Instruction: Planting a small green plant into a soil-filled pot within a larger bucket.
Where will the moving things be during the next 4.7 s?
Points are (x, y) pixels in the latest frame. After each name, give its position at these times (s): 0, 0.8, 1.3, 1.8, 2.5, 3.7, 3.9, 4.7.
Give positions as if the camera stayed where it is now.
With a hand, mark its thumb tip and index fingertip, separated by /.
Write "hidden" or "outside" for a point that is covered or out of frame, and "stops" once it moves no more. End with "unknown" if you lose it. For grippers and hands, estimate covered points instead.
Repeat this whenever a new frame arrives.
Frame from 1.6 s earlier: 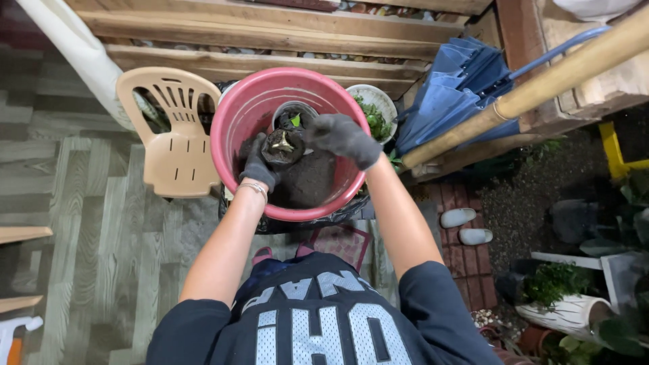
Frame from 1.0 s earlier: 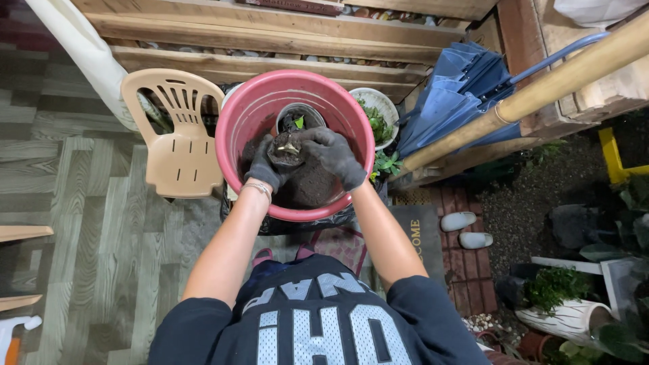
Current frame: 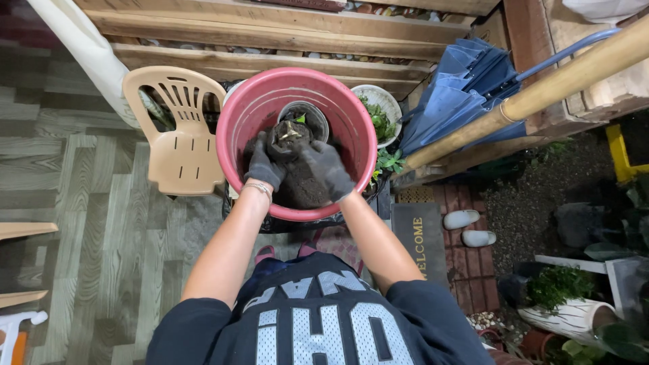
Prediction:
small black pot with seedling: (289, 140) (291, 151) (286, 155) (281, 146) (285, 146) (285, 137) (286, 137) (304, 146)
left hand: (261, 132)/(279, 127) (273, 138)/(292, 135) (265, 140)/(287, 137) (254, 138)/(274, 129) (262, 133)/(279, 126) (262, 133)/(278, 128) (261, 136)/(279, 131) (281, 131)/(295, 130)
right hand: (302, 146)/(306, 144) (306, 145)/(310, 137) (283, 155)/(279, 140) (286, 197)/(276, 189) (305, 191)/(291, 187) (304, 137)/(298, 125) (301, 141)/(302, 116) (301, 169)/(313, 128)

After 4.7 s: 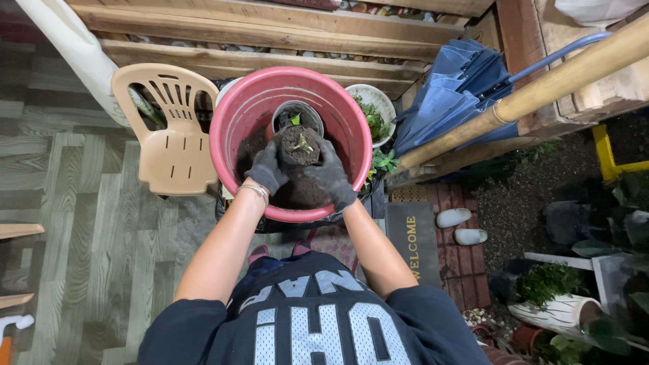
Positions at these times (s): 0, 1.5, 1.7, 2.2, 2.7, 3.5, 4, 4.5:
small black pot with seedling: (300, 148) (294, 150) (295, 151) (300, 156) (302, 157) (297, 162) (294, 154) (301, 150)
left hand: (277, 132)/(291, 131) (290, 144)/(293, 138) (288, 142)/(295, 135) (292, 145)/(296, 139) (295, 145)/(297, 140) (289, 136)/(301, 145) (284, 137)/(297, 142) (287, 138)/(291, 138)
right hand: (297, 171)/(309, 130) (301, 155)/(301, 140) (308, 153)/(311, 135) (306, 145)/(298, 134) (306, 146)/(300, 138) (308, 145)/(298, 139) (306, 143)/(296, 132) (297, 157)/(298, 131)

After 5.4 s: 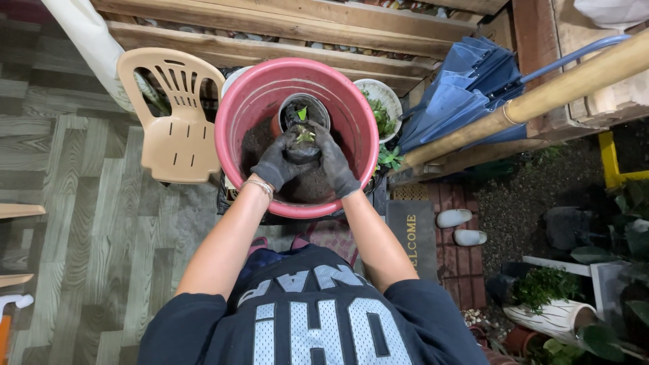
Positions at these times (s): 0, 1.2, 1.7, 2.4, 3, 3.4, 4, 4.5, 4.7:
left hand: (290, 133)/(304, 131) (294, 133)/(300, 130) (298, 139)/(302, 130) (287, 135)/(297, 124) (292, 141)/(293, 124) (280, 126)/(295, 125) (300, 140)/(302, 127) (295, 135)/(303, 132) (289, 128)/(307, 133)
right hand: (319, 135)/(309, 121) (309, 140)/(302, 123) (310, 138)/(300, 126) (312, 143)/(307, 120) (303, 147)/(307, 122) (313, 142)/(308, 119) (309, 139)/(304, 123) (311, 138)/(301, 126) (325, 129)/(302, 126)

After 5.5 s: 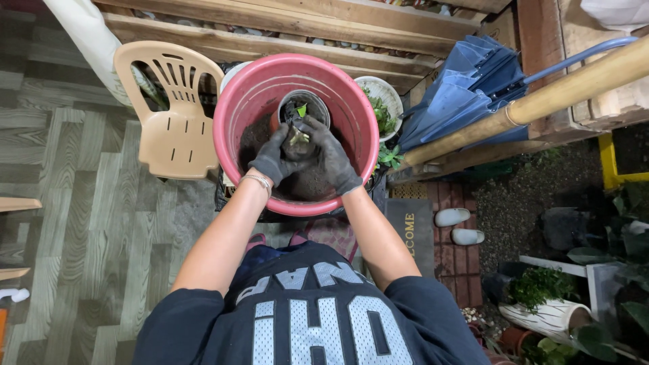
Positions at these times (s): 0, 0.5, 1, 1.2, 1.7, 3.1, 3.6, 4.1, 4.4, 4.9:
left hand: (286, 126)/(300, 129) (296, 136)/(297, 122) (291, 129)/(297, 121) (290, 129)/(297, 123) (291, 129)/(300, 121) (293, 134)/(298, 120) (295, 135)/(301, 122) (296, 140)/(298, 121) (298, 141)/(297, 123) (279, 114)/(303, 111)
right hand: (319, 130)/(307, 118) (303, 144)/(306, 121) (299, 146)/(306, 119) (309, 142)/(307, 118) (319, 132)/(310, 117) (313, 137)/(308, 119) (317, 134)/(311, 119) (311, 144)/(313, 122) (305, 147)/(314, 123) (294, 155)/(317, 110)

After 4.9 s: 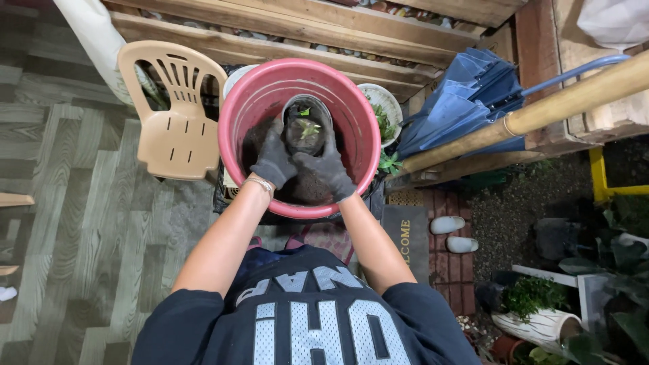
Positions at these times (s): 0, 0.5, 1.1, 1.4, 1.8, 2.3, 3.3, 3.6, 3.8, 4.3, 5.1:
small black pot with seedling: (305, 136) (307, 139) (303, 139) (304, 140) (302, 141) (303, 143) (301, 152) (305, 153) (305, 155) (304, 144) (301, 140)
left hand: (280, 116)/(304, 113) (287, 123)/(305, 125) (281, 123)/(288, 114) (295, 137)/(295, 119) (295, 143)/(295, 120) (290, 131)/(293, 121) (297, 139)/(300, 125) (300, 142)/(304, 127) (300, 144)/(303, 129) (293, 135)/(296, 125) (291, 133)/(292, 121)
right hand: (294, 157)/(318, 113) (296, 153)/(311, 117) (317, 142)/(309, 132) (316, 138)/(313, 125) (312, 141)/(311, 124) (319, 136)/(310, 123) (311, 147)/(309, 128) (314, 141)/(308, 128) (313, 142)/(308, 128) (311, 146)/(309, 126) (306, 151)/(315, 126)

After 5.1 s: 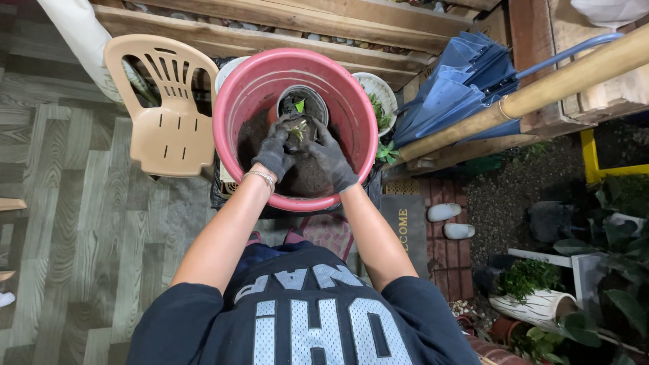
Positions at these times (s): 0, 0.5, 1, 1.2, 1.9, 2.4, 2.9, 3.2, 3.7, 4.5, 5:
small black pot with seedling: (297, 134) (301, 137) (303, 138) (307, 134) (293, 139) (298, 140) (297, 136) (310, 142) (304, 148) stops
left hand: (287, 126)/(288, 115) (292, 128)/(294, 114) (288, 129)/(293, 122) (293, 147)/(285, 127) (272, 123)/(296, 122) (275, 124)/(300, 125) (279, 129)/(298, 123) (288, 133)/(303, 129) (298, 155)/(292, 129) (299, 157)/(289, 129) (283, 145)/(288, 128)
right hand: (302, 145)/(311, 119) (313, 133)/(313, 122) (319, 132)/(319, 128) (327, 128)/(325, 128) (308, 158)/(307, 132) (302, 160)/(305, 153) (299, 156)/(325, 131) (291, 161)/(327, 126) (293, 167)/(321, 131) stops

